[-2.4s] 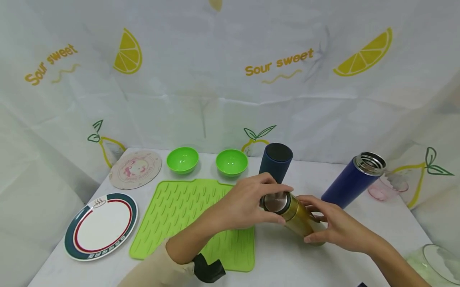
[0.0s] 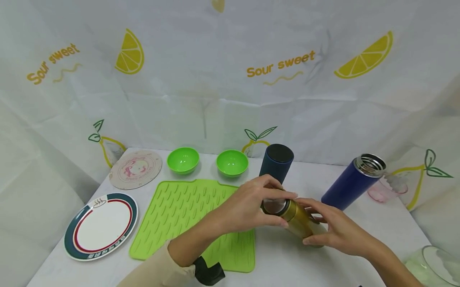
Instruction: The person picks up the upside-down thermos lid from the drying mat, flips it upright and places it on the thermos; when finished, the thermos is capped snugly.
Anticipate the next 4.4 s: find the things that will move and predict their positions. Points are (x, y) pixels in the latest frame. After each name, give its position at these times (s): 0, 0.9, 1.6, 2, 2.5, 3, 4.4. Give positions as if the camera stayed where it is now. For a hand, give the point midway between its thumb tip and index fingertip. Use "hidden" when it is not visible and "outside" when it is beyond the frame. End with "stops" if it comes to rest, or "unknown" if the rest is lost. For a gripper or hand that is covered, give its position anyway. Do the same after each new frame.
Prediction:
gold thermos: (298, 222) (308, 183) (309, 181) (311, 182) (311, 182) (311, 182) (314, 175)
gold thermos lid with steel top: (277, 206) (317, 160) (321, 159) stops
blue thermos lid with black top: hidden (235, 214) (235, 214) (236, 214) (235, 214) (234, 209) (251, 194)
left hand: (298, 213) (243, 200) (239, 213) (240, 216) (242, 216) (240, 212) (257, 196)
right hand: (303, 221) (312, 184) (313, 182) (315, 182) (314, 183) (318, 187) (296, 203)

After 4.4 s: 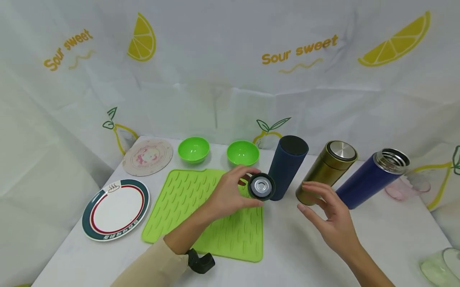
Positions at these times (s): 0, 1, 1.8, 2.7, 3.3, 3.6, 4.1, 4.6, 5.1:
blue thermos lid with black top: (262, 187) (269, 188) (272, 188) (274, 183) (278, 185) (278, 188) (278, 187) (274, 191) (268, 191)
left hand: (268, 189) (275, 190) (272, 183) (275, 183) (278, 185) (279, 188) (279, 191) (281, 198) (274, 198)
right hand: (308, 198) (286, 192) (288, 194) (294, 186) (293, 189) (292, 192) (292, 195) (291, 200) (329, 198)

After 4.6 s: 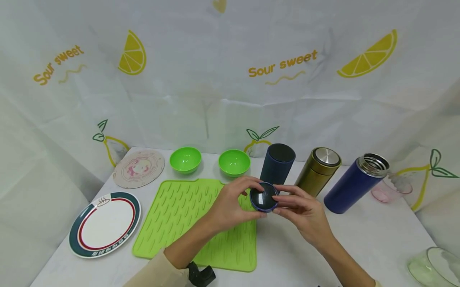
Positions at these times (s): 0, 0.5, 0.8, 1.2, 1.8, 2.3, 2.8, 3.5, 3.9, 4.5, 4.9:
blue thermos lid with black top: (264, 197) (257, 196) (254, 197) (254, 197) (253, 197) (253, 197) (258, 196) (299, 196) (322, 194) (325, 192) (326, 197)
bright blue thermos: (356, 184) (356, 184) (356, 184) (356, 184) (355, 184) (355, 187) (352, 201) (340, 215) (338, 219) stops
left hand: (270, 204) (264, 203) (260, 203) (259, 204) (259, 204) (258, 204) (264, 203) (301, 206) (326, 204) (331, 201) (331, 205)
right hand: (280, 206) (316, 201) (371, 186) (384, 182) (362, 184) (361, 187) (358, 203) (349, 217) (347, 217) stops

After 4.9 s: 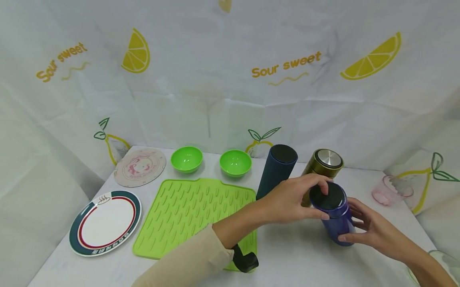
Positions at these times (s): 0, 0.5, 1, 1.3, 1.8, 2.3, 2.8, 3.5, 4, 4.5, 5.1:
blue thermos lid with black top: (328, 199) (321, 201) (318, 205) (317, 200) (314, 202) (315, 200) (317, 203) (316, 206) (315, 209) stops
left hand: (334, 207) (338, 206) (331, 210) (336, 205) (328, 207) (333, 205) (336, 210) (334, 212) (332, 213) (334, 213) (331, 217)
right hand: (345, 219) (341, 220) (340, 219) (338, 217) (337, 215) (337, 215) (339, 218) stops

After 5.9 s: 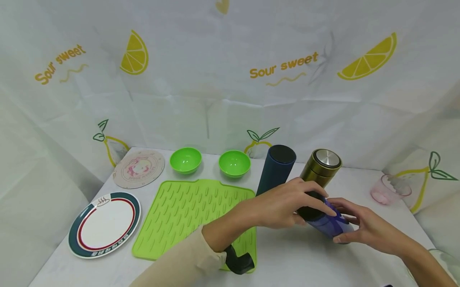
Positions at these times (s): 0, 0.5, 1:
blue thermos lid with black top: (313, 207) (315, 206) (358, 187)
bright blue thermos: (331, 223) (331, 222) (351, 209)
left hand: (324, 222) (327, 217) (302, 216)
right hand: (335, 220) (338, 219) (360, 208)

